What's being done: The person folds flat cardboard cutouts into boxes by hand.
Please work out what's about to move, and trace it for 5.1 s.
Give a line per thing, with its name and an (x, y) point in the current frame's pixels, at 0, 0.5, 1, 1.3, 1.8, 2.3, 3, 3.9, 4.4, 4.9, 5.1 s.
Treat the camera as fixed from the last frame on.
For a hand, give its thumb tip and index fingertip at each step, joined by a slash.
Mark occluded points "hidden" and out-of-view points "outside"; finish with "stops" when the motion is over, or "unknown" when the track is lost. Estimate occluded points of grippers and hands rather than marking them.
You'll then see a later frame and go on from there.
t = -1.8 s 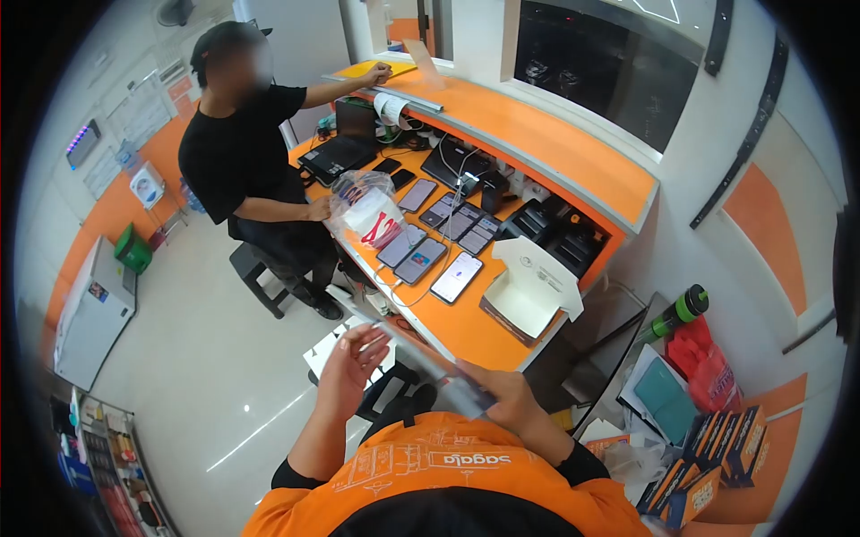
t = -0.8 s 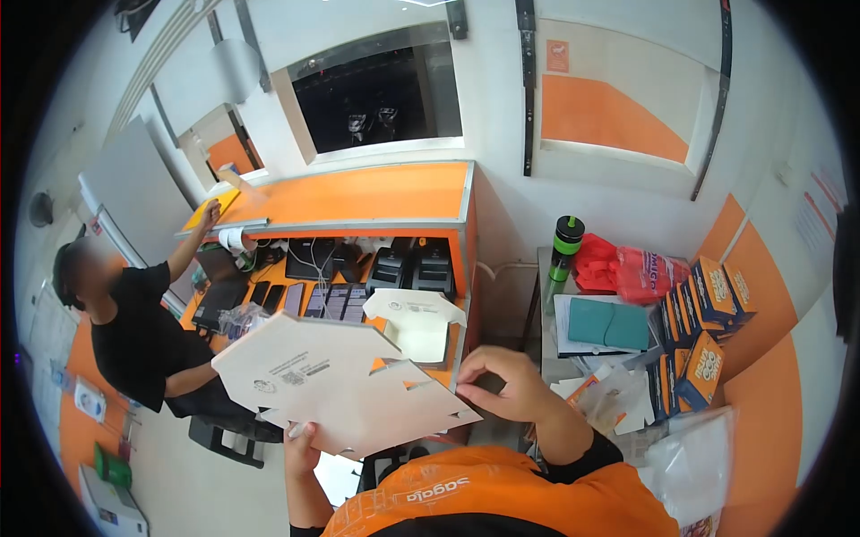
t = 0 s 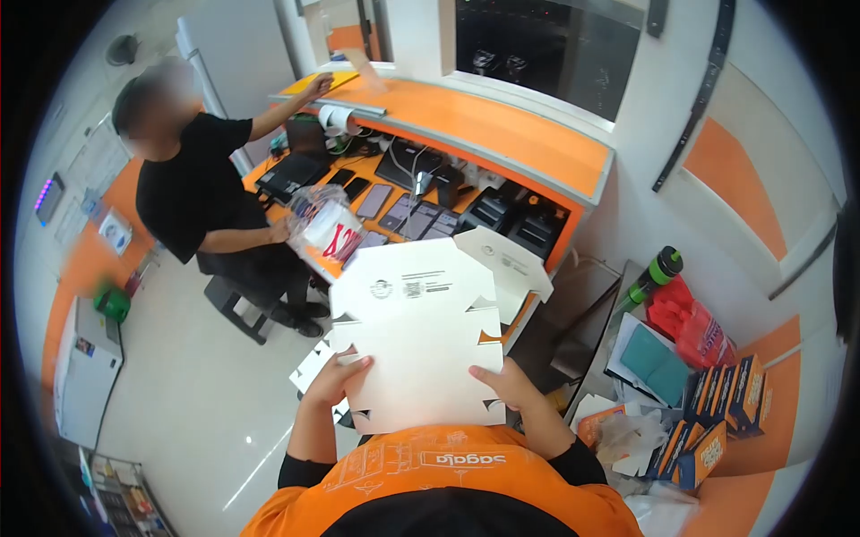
white and blue cardboard box cutout: (417, 336) (421, 376) (456, 370) (456, 364) (459, 361) (456, 362) (461, 361) (458, 355) (456, 353) (457, 343) (453, 345)
left hand: (368, 359)/(370, 350) (365, 356)/(376, 362) (418, 354)/(426, 358) (413, 348)/(427, 359) (417, 390)/(423, 399) (404, 387)/(413, 398) (410, 390)/(416, 399) (410, 392)/(415, 401) (406, 387)/(420, 393) (446, 389)/(442, 360) (462, 377)/(457, 351)
right hand: (471, 370)/(467, 358) (468, 383)/(466, 375) (496, 382)/(496, 377) (501, 371)/(503, 366) (509, 374)/(509, 373) (517, 397)/(507, 401) (515, 398)/(505, 405) (468, 423)/(470, 410) (464, 408)/(468, 402) (464, 391)/(472, 391) (466, 389)/(462, 387)

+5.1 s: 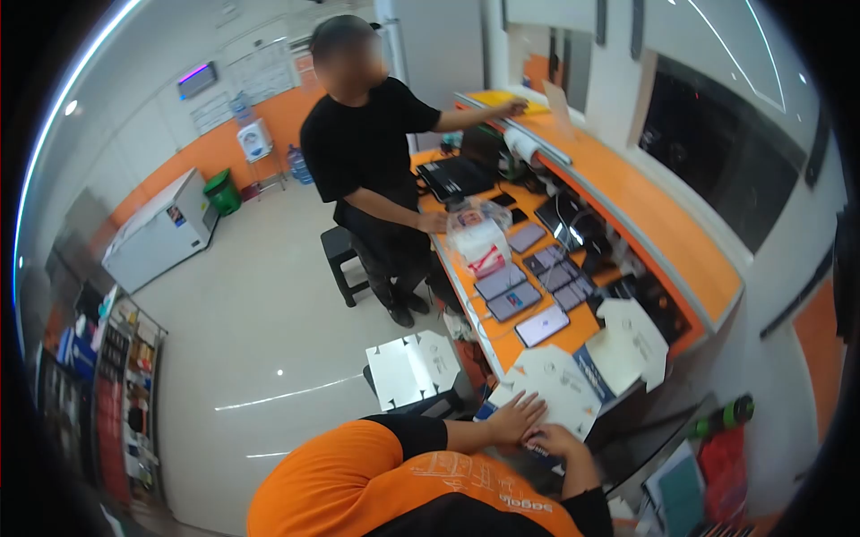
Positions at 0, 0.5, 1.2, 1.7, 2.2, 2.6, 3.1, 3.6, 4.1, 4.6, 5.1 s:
left hand: (534, 431)/(542, 407) (539, 423)/(548, 400) (539, 421)/(549, 400) (542, 420)/(551, 398) (541, 421)/(550, 400) (539, 424)/(548, 400) (535, 408)/(549, 403) (531, 402)/(548, 403) (530, 418)/(536, 417) (478, 405)/(496, 394) (491, 405)/(496, 400)
right hand: (530, 443)/(526, 440) (534, 431)/(540, 428) (538, 414)/(557, 400) (541, 411)/(558, 394) (540, 412)/(557, 396) (532, 433)/(550, 412) (522, 456)/(524, 445) (529, 455)/(523, 440) (527, 454)/(526, 446) (519, 460)/(515, 451) (518, 465)/(516, 456)

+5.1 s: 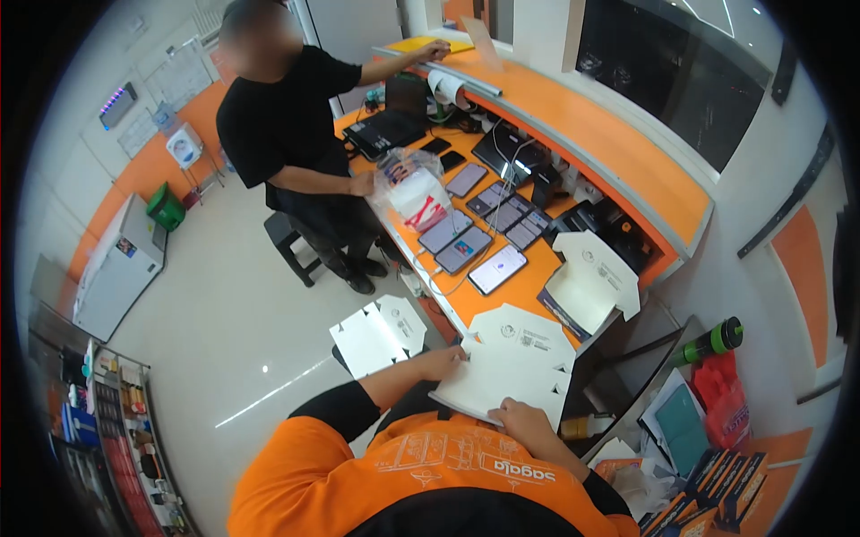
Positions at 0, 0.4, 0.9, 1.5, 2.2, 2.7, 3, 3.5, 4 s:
left hand: (460, 365)/(464, 359) (467, 372)/(467, 355) (466, 371)/(465, 357) (468, 375)/(465, 359) (469, 378)/(465, 362) (470, 378)/(465, 362) (470, 379)/(466, 363) (485, 362)/(500, 363) (502, 381)/(503, 377)
right hand: (500, 428)/(495, 418) (497, 421)/(497, 419) (556, 399)/(563, 387) (547, 402)/(555, 393) (503, 435)/(499, 422) (503, 428)/(507, 419) (501, 425)/(503, 419) (498, 424)/(501, 416) (500, 421)/(501, 412)

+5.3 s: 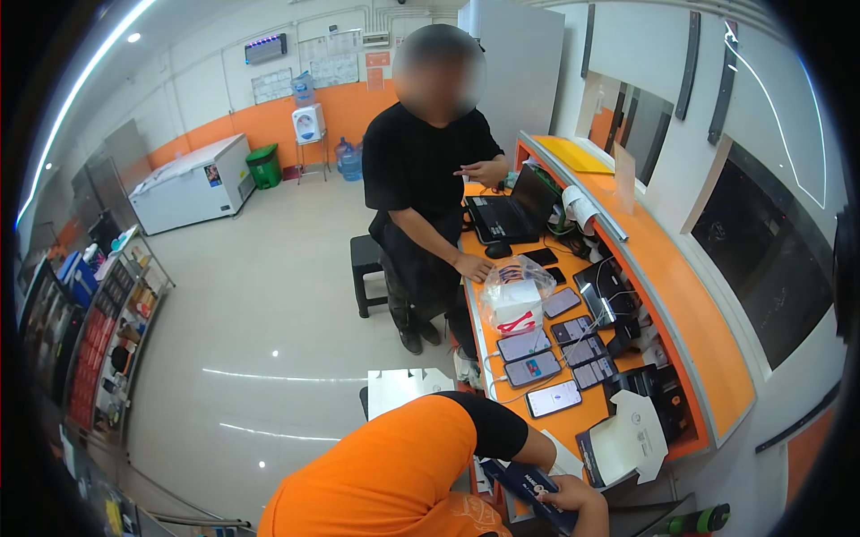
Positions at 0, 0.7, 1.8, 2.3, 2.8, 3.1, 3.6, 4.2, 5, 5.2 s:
left hand: (552, 508)/(550, 506) (537, 468)/(542, 470) (535, 497)/(558, 479) (540, 507)/(563, 491) unknown
right hand: (536, 500)/(542, 496) (540, 496)/(545, 489) (563, 474)/(558, 466) (553, 470)/(553, 460) (551, 469)/(553, 463) (554, 454)/(564, 447) (555, 480)/(572, 465) (550, 474)/(563, 459) (562, 482)/(566, 473) (572, 477)/(577, 470)

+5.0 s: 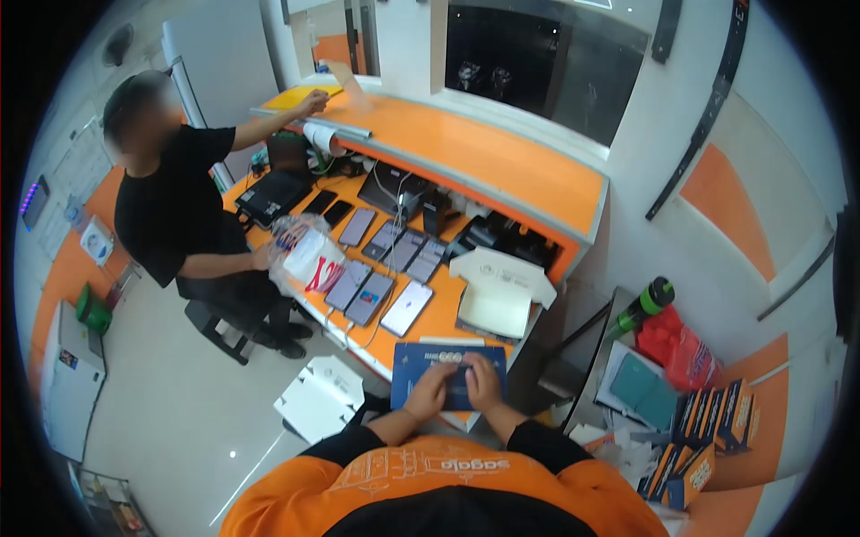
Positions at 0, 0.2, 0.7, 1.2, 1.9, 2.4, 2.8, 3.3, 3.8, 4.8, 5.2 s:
white and blue cardboard box cutout: (449, 376) (448, 377) (442, 388) (451, 393) (440, 397) (422, 383) (430, 355) (439, 347) (441, 342) (439, 343) (428, 344)
left hand: (447, 386)/(456, 369) (423, 383)/(419, 356) (410, 399)/(407, 388) (422, 440)/(412, 436) (399, 391)/(391, 399) (373, 389)/(376, 379) (391, 393)/(384, 373) (370, 367)/(365, 352) (378, 367)/(363, 349) (382, 372)/(373, 356) (373, 375)/(366, 359)
right hand: (469, 371)/(466, 361) (473, 360)/(473, 352) (476, 399)/(488, 391) (473, 436)/(481, 434) (486, 444)/(482, 439) (500, 417)/(491, 405) (489, 388)/(495, 364) (507, 369)/(516, 347) (491, 368)/(494, 357) (486, 376)/(488, 364) (488, 379)/(486, 375)

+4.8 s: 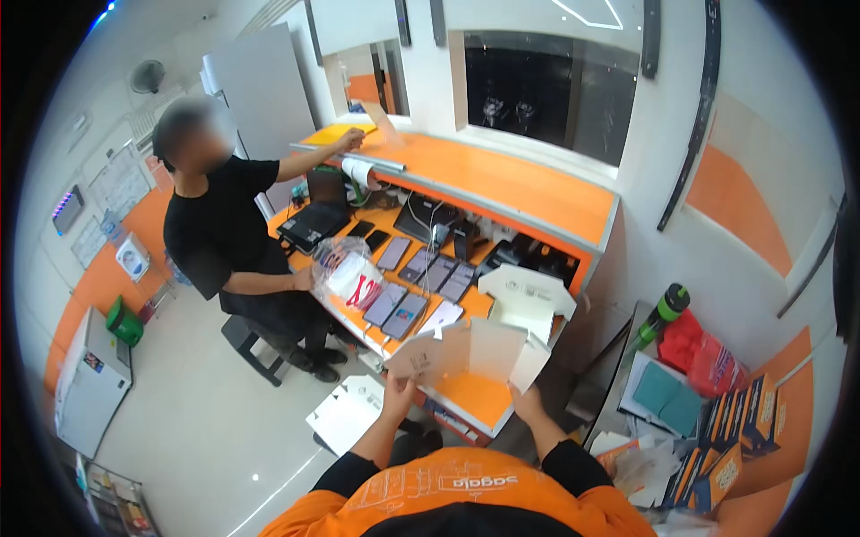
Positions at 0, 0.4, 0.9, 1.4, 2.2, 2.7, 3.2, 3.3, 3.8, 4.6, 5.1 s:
white and blue cardboard box cutout: (468, 352) (458, 350) (444, 400) (443, 399) (443, 399) (445, 399) (445, 400) (447, 401) (445, 401) (446, 402) (446, 393)
left hand: (415, 377)/(407, 363) (406, 376)/(401, 362) (390, 414)/(388, 405) (412, 432)/(417, 431) (406, 426)/(419, 433) (406, 428)/(416, 431) (406, 424)/(417, 428) (405, 426)/(417, 427) (403, 428)/(416, 429) (404, 424)/(417, 428) (403, 421)/(418, 425)
right hand: (512, 384)/(514, 373) (513, 383)/(511, 381) (499, 425)/(497, 421) (495, 421)/(492, 422) (513, 412)/(494, 421) (516, 410)/(495, 419) (516, 411)/(498, 418) (516, 411)/(497, 419) (518, 410)/(500, 416) (507, 419)/(500, 416) (510, 415)/(503, 409)

